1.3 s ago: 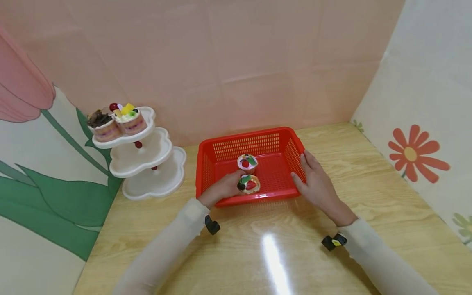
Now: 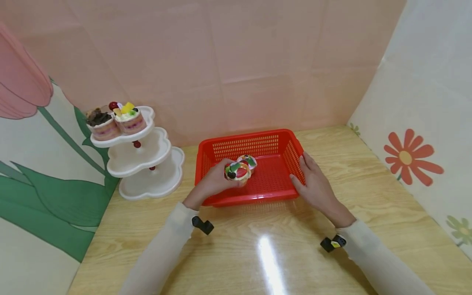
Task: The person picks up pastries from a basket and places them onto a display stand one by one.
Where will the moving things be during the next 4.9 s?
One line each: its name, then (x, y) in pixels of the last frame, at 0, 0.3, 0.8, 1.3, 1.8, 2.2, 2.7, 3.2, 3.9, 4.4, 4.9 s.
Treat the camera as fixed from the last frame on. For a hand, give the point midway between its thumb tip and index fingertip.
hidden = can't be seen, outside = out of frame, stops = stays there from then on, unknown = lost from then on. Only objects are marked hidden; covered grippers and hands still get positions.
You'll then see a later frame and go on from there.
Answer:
yellow cake with strawberry, dark berry and leaf: (237, 173) (230, 171) (212, 163) (187, 160) (163, 155) (155, 151) (148, 148) stops
left hand: (248, 174) (242, 172) (224, 165) (200, 160) (174, 154) (165, 151) (157, 142) (157, 144) (150, 150) (150, 158) (178, 161)

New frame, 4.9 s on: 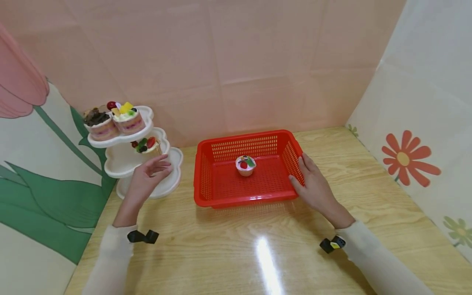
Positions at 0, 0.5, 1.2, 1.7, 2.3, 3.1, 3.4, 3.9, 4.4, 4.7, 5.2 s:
pink-frosted cupcake with red berry and leaf: (246, 166) (246, 166) (246, 166) (246, 166) (246, 166) (246, 166) (245, 165) (245, 165) (244, 167) (243, 167) (239, 159)
left hand: (177, 162) (205, 156) (232, 146) (244, 143) (251, 149) (251, 163) (253, 164) (254, 166) (253, 168) (253, 168) (250, 160)

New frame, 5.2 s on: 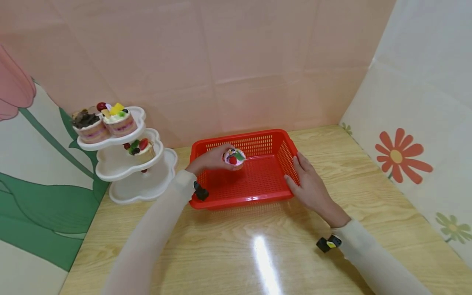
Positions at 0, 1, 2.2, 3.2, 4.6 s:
pink-frosted cupcake with red berry and leaf: (234, 159) (223, 140) (183, 166) (142, 183) (109, 160)
left hand: (245, 160) (236, 141) (197, 166) (155, 181) (121, 157)

